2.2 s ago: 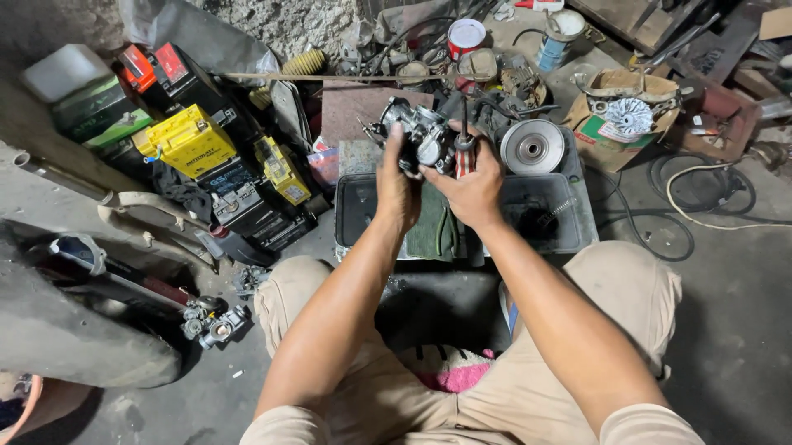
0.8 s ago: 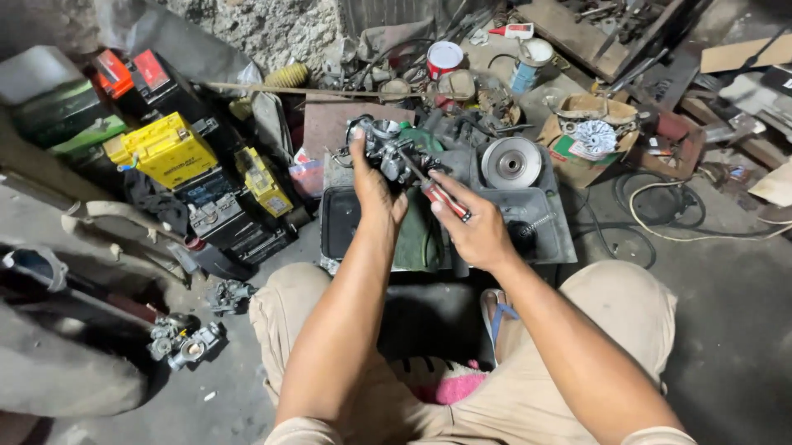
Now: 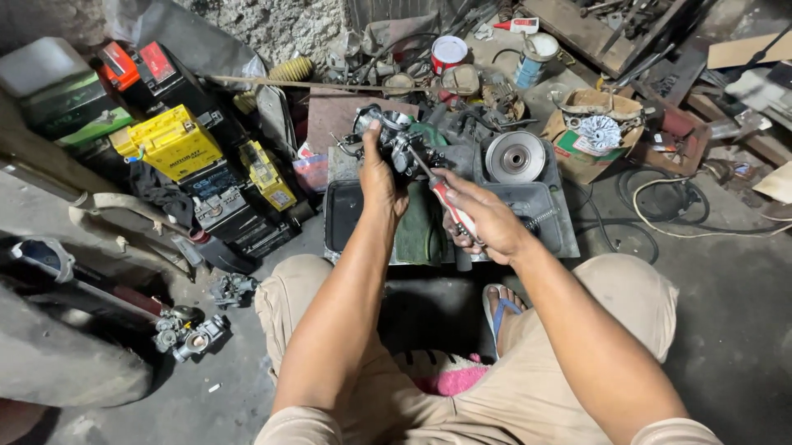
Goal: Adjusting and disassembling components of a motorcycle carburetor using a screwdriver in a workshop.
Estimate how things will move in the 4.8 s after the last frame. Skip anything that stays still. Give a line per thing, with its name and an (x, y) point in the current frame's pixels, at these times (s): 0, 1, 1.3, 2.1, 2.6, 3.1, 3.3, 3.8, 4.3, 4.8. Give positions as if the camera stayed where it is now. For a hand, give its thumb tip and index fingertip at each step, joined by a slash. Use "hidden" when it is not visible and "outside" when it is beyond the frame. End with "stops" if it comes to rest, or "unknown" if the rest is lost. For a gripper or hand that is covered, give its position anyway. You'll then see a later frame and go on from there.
silver metal carburetor: (394, 140) (392, 135) (416, 133) (431, 132) (429, 129) (407, 133) (407, 130) (427, 131) (422, 134) (387, 138)
stars-and-stripes handled screwdriver: (443, 193) (474, 167) (470, 154) (469, 160) (465, 156) (450, 158) (454, 154) (472, 152) (452, 164) (433, 196)
left hand: (379, 121)/(393, 133) (374, 106)/(393, 114) (400, 117)/(412, 124) (452, 127)/(414, 130) (424, 124)/(416, 124) (405, 112)/(411, 126) (400, 103)/(414, 112) (416, 119)/(433, 119) (439, 122)/(418, 129) (364, 106)/(389, 118)
right hand: (448, 192)/(439, 170) (454, 181)/(463, 169) (450, 158)/(458, 174) (438, 186)/(469, 160) (432, 175)/(455, 166) (432, 172)/(445, 145) (446, 165)/(459, 138) (431, 175)/(456, 168) (434, 180)/(451, 156) (427, 206)/(419, 176)

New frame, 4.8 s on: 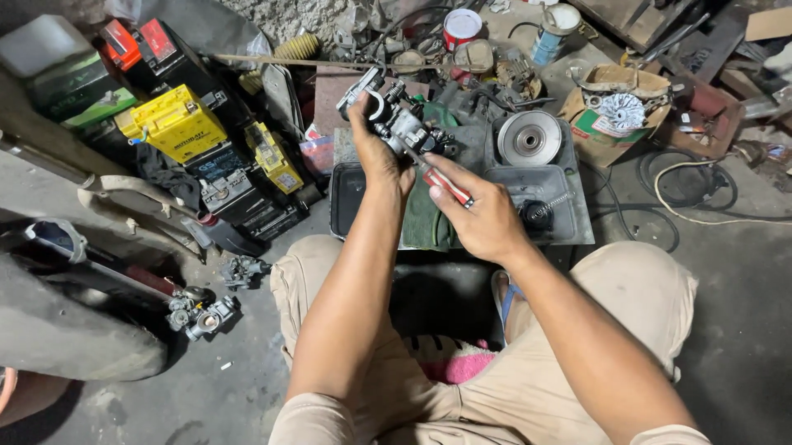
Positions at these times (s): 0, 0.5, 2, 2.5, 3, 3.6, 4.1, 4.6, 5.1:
silver metal carburetor: (390, 119) (397, 116) (395, 117) (397, 114) (402, 107) (388, 116) stops
stars-and-stripes handled screwdriver: (438, 180) (442, 184) (432, 184) (436, 184) (442, 186) (448, 164) stops
left hand: (366, 84)/(392, 96) (369, 78)/(397, 92) (357, 80)/(396, 85) (366, 82)/(395, 85) (388, 111)/(391, 124) (366, 109)/(380, 121) (364, 113)/(373, 124) (364, 110)/(371, 125) (362, 106)/(370, 125)
right hand: (432, 191)/(424, 159) (439, 179)/(430, 155) (430, 190)/(423, 163) (438, 186)/(429, 159) (439, 198)/(431, 165) (499, 148)/(468, 164) (495, 153)/(467, 161) (476, 158)/(470, 152) (460, 174)/(483, 148)

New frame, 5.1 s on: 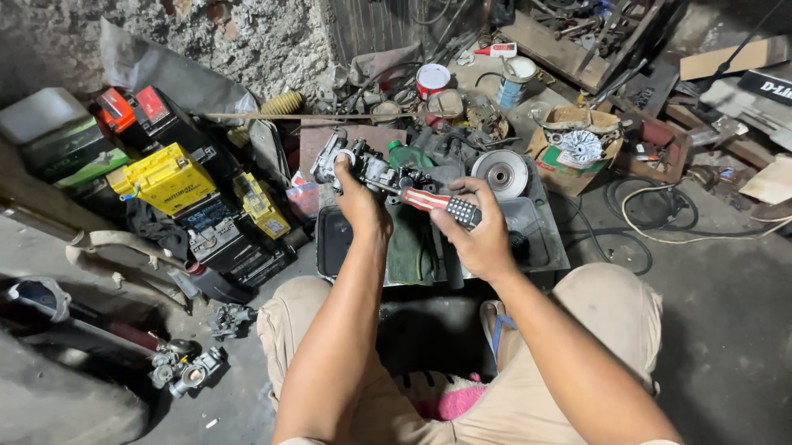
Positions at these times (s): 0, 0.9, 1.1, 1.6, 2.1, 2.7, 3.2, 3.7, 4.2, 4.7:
right hand: (435, 211)/(454, 187) (448, 200)/(439, 194) (442, 206)/(441, 199) (446, 202)/(440, 197) (427, 222)/(442, 192) (452, 202)/(434, 198) (437, 213)/(444, 193) (435, 218)/(439, 201) (444, 203)/(443, 196) (435, 212)/(447, 192)

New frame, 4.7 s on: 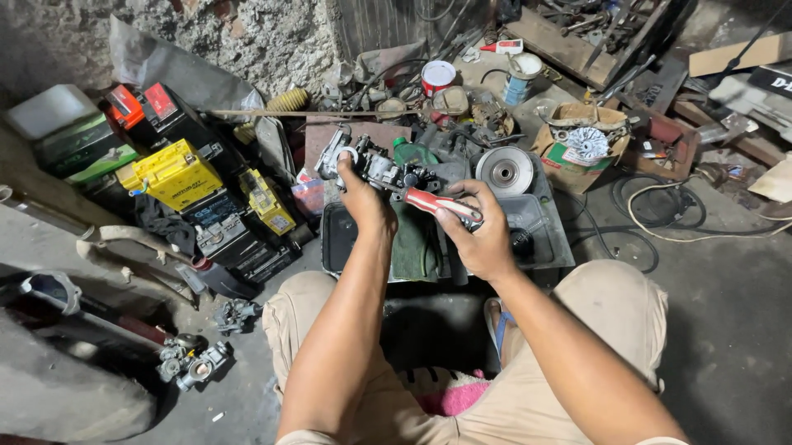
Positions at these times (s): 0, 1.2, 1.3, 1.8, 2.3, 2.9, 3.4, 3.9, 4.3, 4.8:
right hand: (438, 210)/(450, 190) (451, 199)/(443, 191) (435, 216)/(450, 192) (449, 201)/(440, 195) (432, 220)/(435, 206) (434, 219)/(448, 193) (448, 201)/(438, 195) (431, 217)/(443, 192) (430, 221)/(444, 197) (454, 202)/(443, 194)

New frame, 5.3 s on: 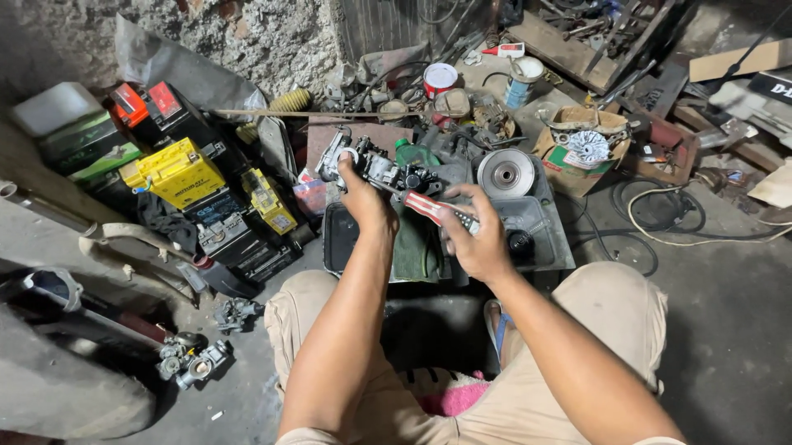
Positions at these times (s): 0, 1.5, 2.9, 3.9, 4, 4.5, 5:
right hand: (438, 211)/(444, 195) (436, 215)/(450, 192) (438, 215)/(446, 197) (456, 197)/(454, 186) (440, 212)/(459, 188) (454, 200)/(447, 194) (441, 207)/(450, 196)

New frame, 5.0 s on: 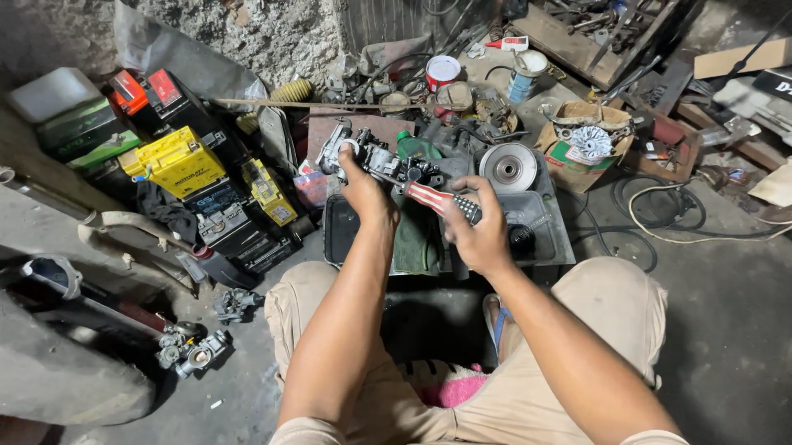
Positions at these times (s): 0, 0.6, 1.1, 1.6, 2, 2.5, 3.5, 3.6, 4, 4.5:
right hand: (444, 199)/(453, 188) (443, 202)/(450, 188) (441, 202)/(457, 179) (459, 190)/(448, 187) (455, 192)/(449, 185) (447, 200)/(453, 184) (450, 198)/(450, 187) (457, 193)/(450, 186) (442, 204)/(460, 181) (463, 191)/(451, 185)

